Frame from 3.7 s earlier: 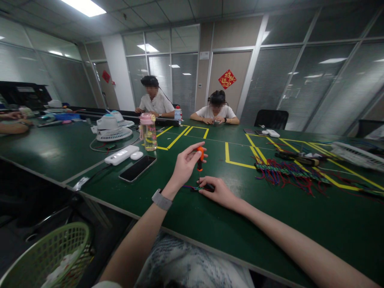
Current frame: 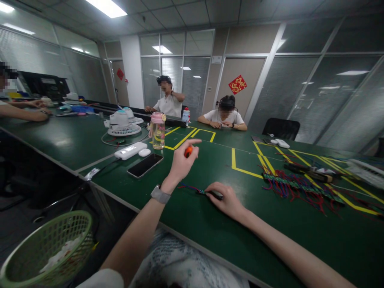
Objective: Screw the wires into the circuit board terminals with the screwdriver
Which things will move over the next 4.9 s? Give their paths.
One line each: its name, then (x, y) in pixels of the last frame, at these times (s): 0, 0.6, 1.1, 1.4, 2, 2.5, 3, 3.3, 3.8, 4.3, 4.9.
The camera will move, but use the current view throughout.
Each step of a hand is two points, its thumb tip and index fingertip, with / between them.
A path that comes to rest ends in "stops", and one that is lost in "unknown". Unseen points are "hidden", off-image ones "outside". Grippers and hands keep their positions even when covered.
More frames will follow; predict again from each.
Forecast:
orange-handled screwdriver: (188, 153) (193, 187) (193, 186) (193, 187) (184, 168) (188, 169) (189, 171) stops
small circuit board with red and blue wires: (207, 193) (207, 193) (207, 193) (207, 193) (207, 193) (244, 209) (321, 231) (320, 232) (313, 233) (315, 234) (319, 239)
left hand: (199, 151)/(201, 147) (202, 195)/(204, 191) (201, 195)/(202, 193) (201, 196)/(203, 194) (201, 165)/(200, 166) (203, 168)/(202, 170) (204, 171)/(202, 172) stops
right hand: (209, 194)/(204, 194) (208, 193)/(207, 196) (209, 196)/(205, 200) (208, 195)/(207, 199) (208, 192)/(209, 193) (252, 212)/(251, 215) (327, 235)/(324, 233) (329, 242)/(326, 238) (325, 242)/(321, 239) (325, 244)/(319, 241) (341, 261)/(323, 248)

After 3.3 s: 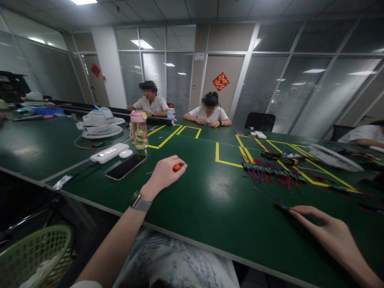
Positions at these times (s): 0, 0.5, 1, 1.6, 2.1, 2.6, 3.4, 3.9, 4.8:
strip of wired circuit boards: (272, 171) (272, 171) (272, 171) (272, 171) (272, 171) (272, 171) (272, 171) (271, 170) (254, 167)
right hand: (293, 215)/(291, 212) (290, 215)/(288, 214) (289, 217)/(286, 215) (301, 228)/(289, 220) unknown

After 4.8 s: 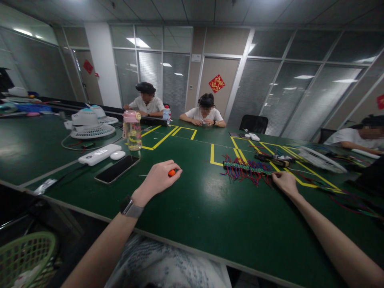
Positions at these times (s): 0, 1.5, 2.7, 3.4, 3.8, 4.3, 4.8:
orange-handled screwdriver: (166, 174) (167, 175) (176, 160) (177, 163) (180, 164) stops
small circuit board with red and blue wires: hidden (215, 162) (178, 190) stops
strip of wired circuit boards: (248, 169) (239, 167) (234, 167) stops
left hand: (181, 171)/(180, 173) (182, 171)/(181, 174) (176, 146)/(178, 155) (176, 149)/(179, 158) (181, 151)/(187, 155) (191, 158)/(194, 156) (191, 162)/(191, 153)
right hand: (272, 174)/(272, 175) (217, 163)/(214, 163) (179, 193)/(177, 192) stops

